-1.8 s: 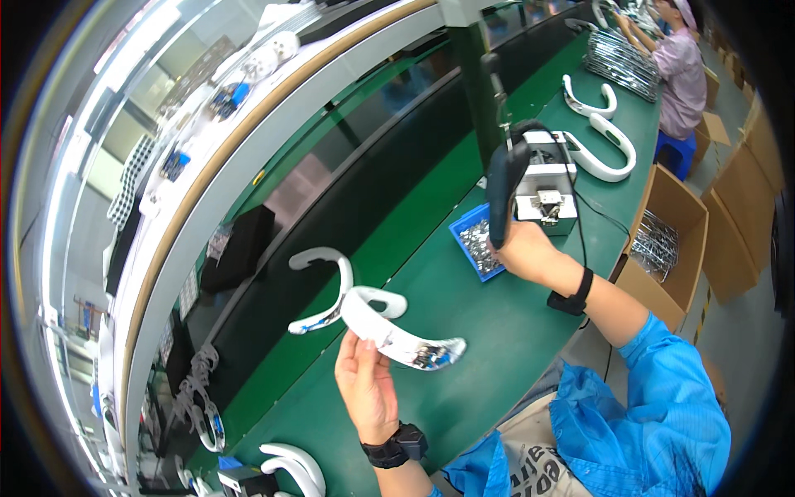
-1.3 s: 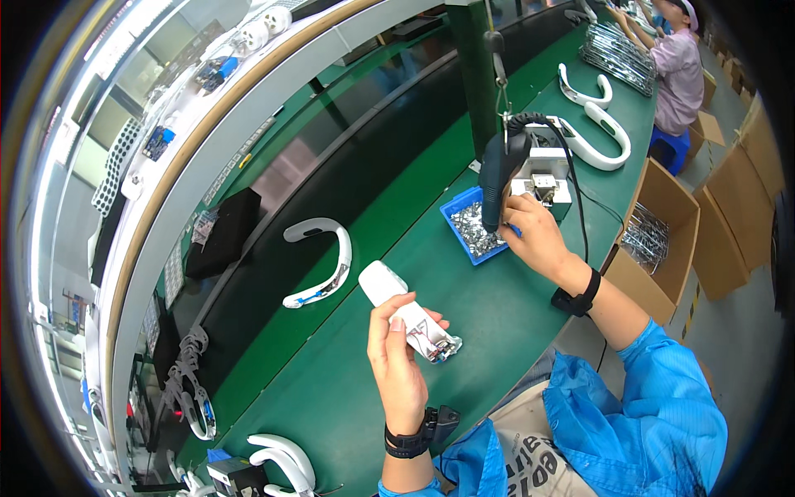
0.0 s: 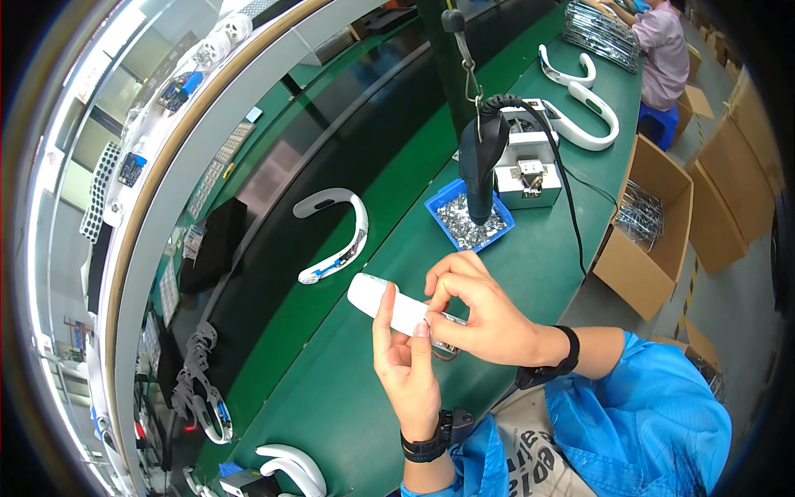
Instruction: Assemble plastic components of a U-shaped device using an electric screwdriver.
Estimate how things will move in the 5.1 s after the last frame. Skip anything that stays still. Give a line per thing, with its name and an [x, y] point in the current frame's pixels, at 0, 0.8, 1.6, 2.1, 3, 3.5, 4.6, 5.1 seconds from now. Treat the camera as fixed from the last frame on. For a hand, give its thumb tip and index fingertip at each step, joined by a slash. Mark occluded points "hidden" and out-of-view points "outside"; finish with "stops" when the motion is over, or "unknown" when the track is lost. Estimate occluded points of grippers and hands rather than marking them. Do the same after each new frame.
white U-shaped plastic device: [397, 311] [395, 319] [410, 318] [423, 302] [454, 332] [420, 296] [429, 300] [409, 314]
dark electric screwdriver: [481, 159] [468, 154] [531, 125] [567, 155] [419, 241] [492, 214] [584, 159] [519, 221]
left hand: [422, 325]/[387, 289] [416, 329]/[382, 299] [429, 329]/[392, 298] [441, 308]/[419, 280] [436, 318]/[433, 309] [443, 310]/[426, 286] [457, 316]/[421, 277] [451, 344]/[420, 306]
right hand: [432, 321]/[444, 315] [474, 201]/[472, 146] [557, 119]/[518, 129] [645, 161]/[501, 185] [499, 258]/[397, 279] [579, 224]/[442, 231] [654, 158]/[541, 172] [607, 272]/[422, 301]

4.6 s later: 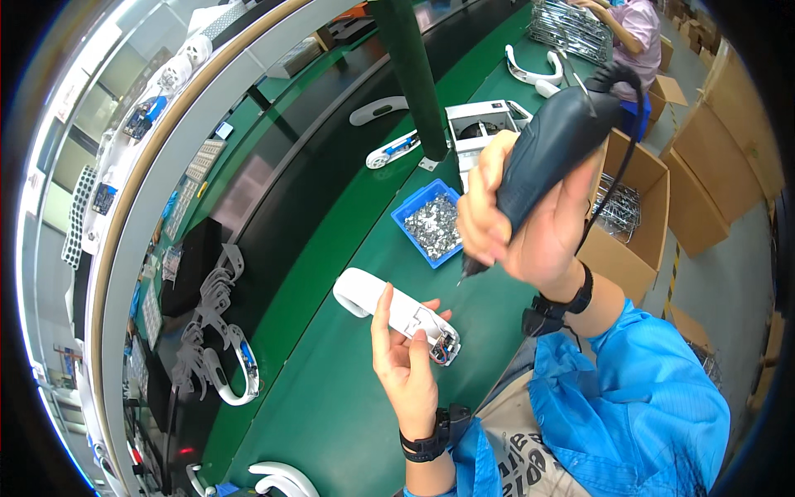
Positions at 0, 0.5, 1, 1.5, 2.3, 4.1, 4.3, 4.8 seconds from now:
white U-shaped plastic device: [395, 311] [373, 338] [338, 347] [349, 397] [326, 462] [292, 492] [288, 495] outside
dark electric screwdriver: [547, 159] [482, 224] [448, 303] [473, 247] [415, 223] stops
left hand: [423, 324]/[386, 288] [420, 351]/[388, 316] [409, 366]/[382, 339] [412, 387]/[397, 361] [323, 455]/[343, 400] [361, 472]/[325, 437] [359, 476]/[324, 442] [345, 491]/[318, 449]
right hand: [614, 156]/[491, 181] [553, 285]/[374, 318] [453, 431]/[357, 386] [509, 403]/[373, 365] [390, 470]/[389, 448] [374, 487]/[362, 487] [371, 486]/[364, 486] [365, 496]/[349, 496]

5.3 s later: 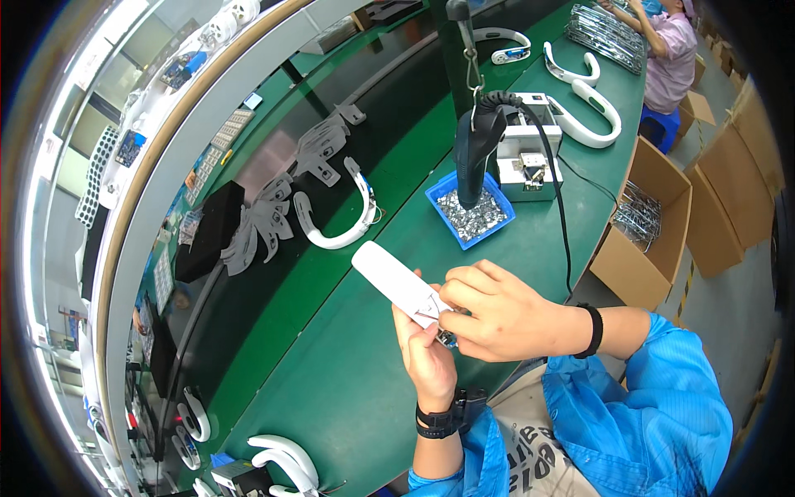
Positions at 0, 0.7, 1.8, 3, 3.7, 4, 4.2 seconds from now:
white U-shaped plastic device: [397, 283] [354, 329] [268, 287] stops
white U-shaped plastic device: [340, 237] [340, 237] [358, 222] [316, 361] [344, 358] [349, 355] [345, 360]
left hand: [431, 324]/[412, 272] [374, 332]/[378, 309] [366, 234]/[361, 216] [307, 349]/[290, 321] [395, 365]/[358, 323] [410, 363]/[357, 317] [384, 368]/[354, 319]
right hand: [463, 330]/[455, 319] [437, 366]/[414, 363] [432, 339]/[428, 336] [451, 251]/[453, 239] [472, 261]/[470, 259] [425, 341]/[426, 338] [400, 365]/[404, 363]

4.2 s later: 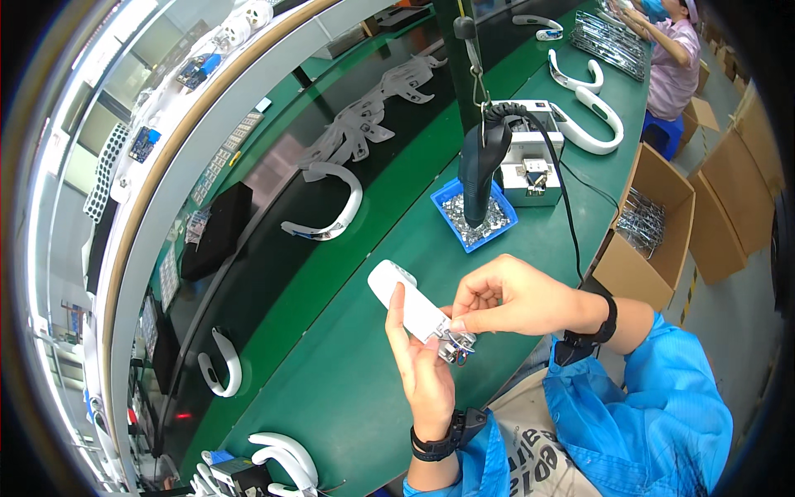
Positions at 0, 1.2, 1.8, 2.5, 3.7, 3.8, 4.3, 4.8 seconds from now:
white U-shaped plastic device: [415, 307] [407, 313] [408, 315] [405, 305] [389, 286] [386, 287] [381, 281] [418, 307]
dark electric screwdriver: [481, 164] [481, 164] [481, 164] [552, 113] [501, 244] [487, 247] [453, 300] [586, 201]
left hand: [438, 334]/[401, 286] [423, 337]/[380, 304] [427, 334]/[398, 299] [421, 328]/[399, 300] [430, 327]/[404, 301] [428, 327]/[402, 301] [427, 335]/[417, 309] [438, 327]/[418, 297]
right hand: [457, 327]/[458, 327] [456, 330]/[458, 319] [506, 217]/[516, 176] [568, 114]/[528, 116] [526, 262]/[384, 305] [502, 265]/[381, 307] [457, 312]/[403, 329] [644, 221]/[503, 235]

